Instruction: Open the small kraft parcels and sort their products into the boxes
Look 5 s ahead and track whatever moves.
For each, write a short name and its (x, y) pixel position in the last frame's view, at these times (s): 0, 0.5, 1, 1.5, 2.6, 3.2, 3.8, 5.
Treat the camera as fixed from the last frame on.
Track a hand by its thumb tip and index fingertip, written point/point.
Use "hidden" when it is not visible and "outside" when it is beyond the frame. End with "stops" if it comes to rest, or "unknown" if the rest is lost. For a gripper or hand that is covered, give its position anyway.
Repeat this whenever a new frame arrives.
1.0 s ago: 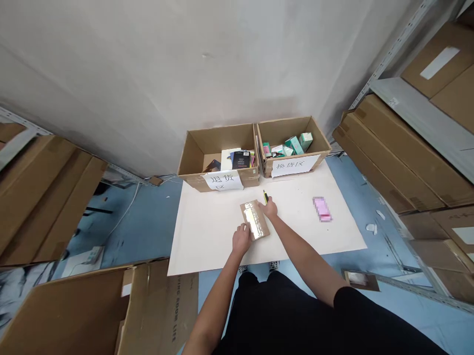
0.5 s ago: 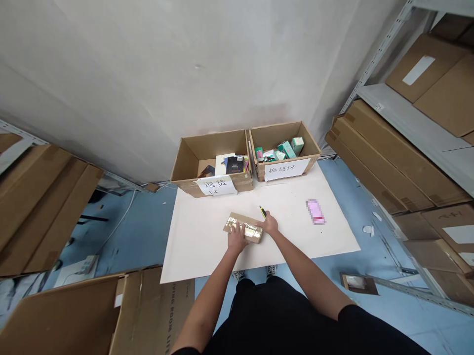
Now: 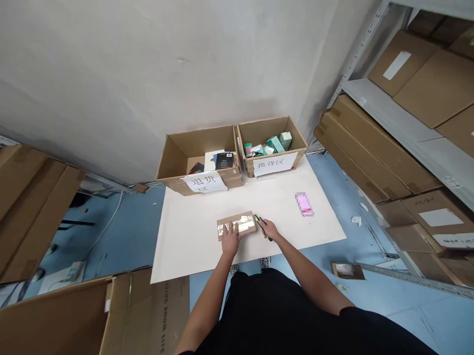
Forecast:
small taped kraft parcel: (236, 226) (236, 225) (240, 224) (230, 226) (229, 228) (230, 234) (215, 231) (220, 230)
black and yellow utility knife: (262, 227) (267, 232) (285, 217) (288, 225) stops
left hand: (241, 234)/(237, 223) (240, 233)/(238, 223) (233, 226)/(229, 214) (230, 228)/(219, 225) (215, 228)/(212, 220) (226, 255)/(228, 248) (212, 251)/(215, 251) (215, 252)/(217, 252)
right hand: (258, 220)/(261, 227) (261, 229)/(266, 234) (280, 218)/(285, 215) (237, 221)/(243, 211) unknown

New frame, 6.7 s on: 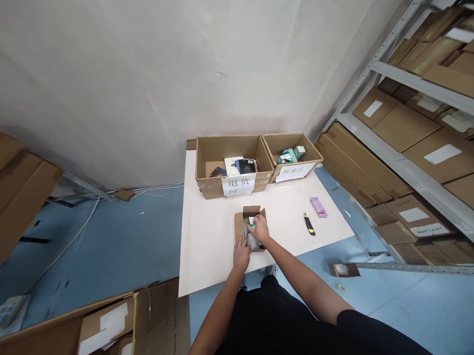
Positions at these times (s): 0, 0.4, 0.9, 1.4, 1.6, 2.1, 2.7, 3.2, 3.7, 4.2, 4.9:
small taped kraft parcel: (251, 230) (249, 230) (235, 226) (226, 227) stops
green and white product box: (253, 222) (250, 219) (252, 211) (270, 219) (271, 220) (274, 217) (274, 211) (274, 218) (273, 221) (301, 220) (301, 220)
cream tumbler: hidden hidden hidden hidden hidden hidden hidden (269, 216) (275, 212) (299, 188) (288, 182)
left hand: (248, 250)/(251, 250) (247, 249)/(250, 246) (233, 247)/(235, 246) (225, 251)/(228, 246) (227, 247)/(230, 237) (269, 224)/(271, 211) (265, 209)/(262, 205) (266, 221)/(265, 210) (267, 226)/(262, 213) (268, 190)/(260, 178) (299, 173)/(271, 151)
right hand: (248, 223)/(251, 222) (248, 220)/(246, 214) (256, 203)/(254, 194) (268, 221)/(267, 209) (272, 224)/(269, 210) (271, 226)/(273, 210) (272, 217)/(272, 206) (271, 219)/(269, 214) (274, 212)/(276, 204) (296, 178)/(299, 171) (291, 201)/(295, 166)

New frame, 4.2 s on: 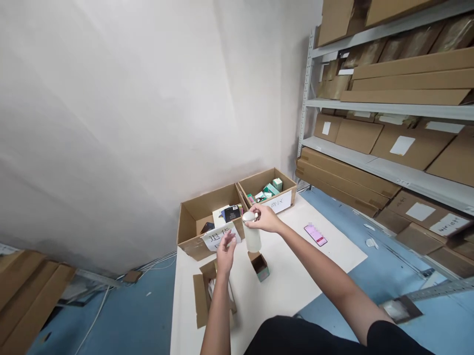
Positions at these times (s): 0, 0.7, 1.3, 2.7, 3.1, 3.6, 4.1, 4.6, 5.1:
green and white product box: (260, 266) (260, 266) (260, 266) (263, 263) (263, 265) (261, 263) (261, 263) (263, 264) (262, 256)
cream tumbler: (252, 232) (242, 228) (246, 225) (253, 238) (255, 253) hidden hidden hidden hidden
left hand: (237, 238)/(230, 227) (244, 219)/(223, 204) (248, 219)/(225, 203) (253, 231)/(247, 217) (256, 248)/(254, 239) (266, 267)/(265, 260) (256, 265)/(255, 256) (259, 270)/(260, 264) (259, 260)/(255, 252)
right hand: (245, 224)/(250, 215) (244, 249)/(250, 210) (247, 249)/(256, 210) (264, 259)/(259, 241) (266, 258)/(268, 265) (267, 259)/(270, 265) (265, 273)/(264, 266) (268, 269)/(266, 263) (262, 258)/(264, 253)

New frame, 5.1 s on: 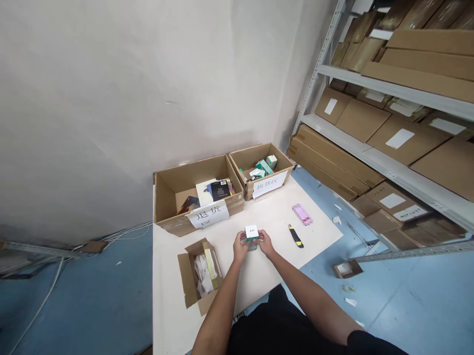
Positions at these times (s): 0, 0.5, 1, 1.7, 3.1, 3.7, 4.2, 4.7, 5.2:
small taped kraft parcel: (203, 274) (203, 274) (203, 274) (203, 274) (360, 238) (392, 344) (392, 344) hidden hidden
green and white product box: (252, 237) (270, 161) (283, 153) hidden hidden hidden hidden hidden hidden
left hand: (250, 241)/(246, 233) (270, 166)/(265, 158) (278, 151)/(272, 137) (198, 243)/(193, 230) (370, 263)/(372, 262) (421, 278)/(425, 269) (343, 253)/(344, 239) outside/(178, 336) outside
right hand: (253, 239)/(255, 234) (273, 164)/(274, 158) (282, 150)/(285, 139) (203, 238)/(197, 225) (388, 276)/(386, 272) (453, 307)/(455, 297) (366, 250)/(363, 237) (211, 321)/(198, 308) outside

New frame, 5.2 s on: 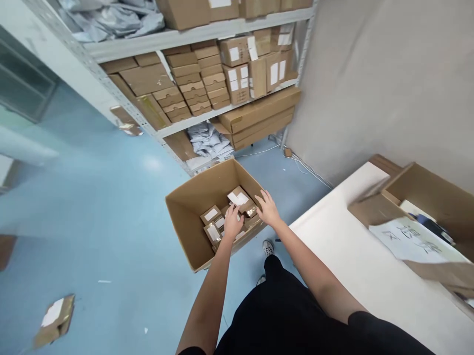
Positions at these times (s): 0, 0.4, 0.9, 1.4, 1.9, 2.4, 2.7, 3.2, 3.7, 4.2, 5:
small kraft parcel with white label: (214, 234) (214, 234) (214, 234) (214, 234) (217, 230) (215, 222) (212, 208) (224, 181) (348, 215) (374, 261) (379, 270)
left hand: (241, 217)/(241, 206) (227, 216)/(224, 208) (221, 223)/(220, 215) (213, 230)/(209, 224) (215, 231)/(214, 226) (214, 227)/(212, 222) (211, 212)/(210, 207) (221, 186)/(221, 179) (342, 219)/(348, 212) (364, 265)/(374, 260) (362, 267)/(379, 253)
right hand: (259, 208)/(255, 197) (245, 196)/(240, 188) (239, 201)/(236, 194) (226, 220)/(222, 214) (222, 227)/(218, 222) (220, 223)/(216, 219) (219, 210)/(213, 204) (233, 186)/(227, 175) (355, 227)/(356, 212) (377, 280)/(380, 265) (392, 294)/(400, 281)

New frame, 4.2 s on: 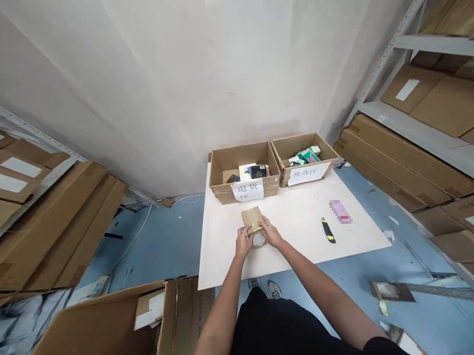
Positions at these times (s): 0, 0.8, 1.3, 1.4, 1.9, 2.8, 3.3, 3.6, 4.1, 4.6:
black and yellow utility knife: (328, 231) (328, 231) (323, 225) (323, 226) (321, 229) (258, 218) (257, 219) (257, 220) (257, 222) hidden
small kraft parcel with white label: (254, 226) (264, 222) (278, 217) (277, 218) (258, 228) stops
left hand: (252, 236)/(252, 226) (258, 234)/(256, 213) (279, 225)/(276, 214) (287, 232)/(278, 218) (253, 241)/(245, 225) (259, 239)/(251, 217) stops
right hand: (264, 234)/(257, 224) (277, 227)/(273, 215) (328, 233)/(327, 223) (326, 234)/(327, 223) (326, 237)/(323, 223) (259, 223)/(255, 212) (258, 225)/(252, 214) (257, 225)/(253, 214) (254, 233)/(254, 218) unknown

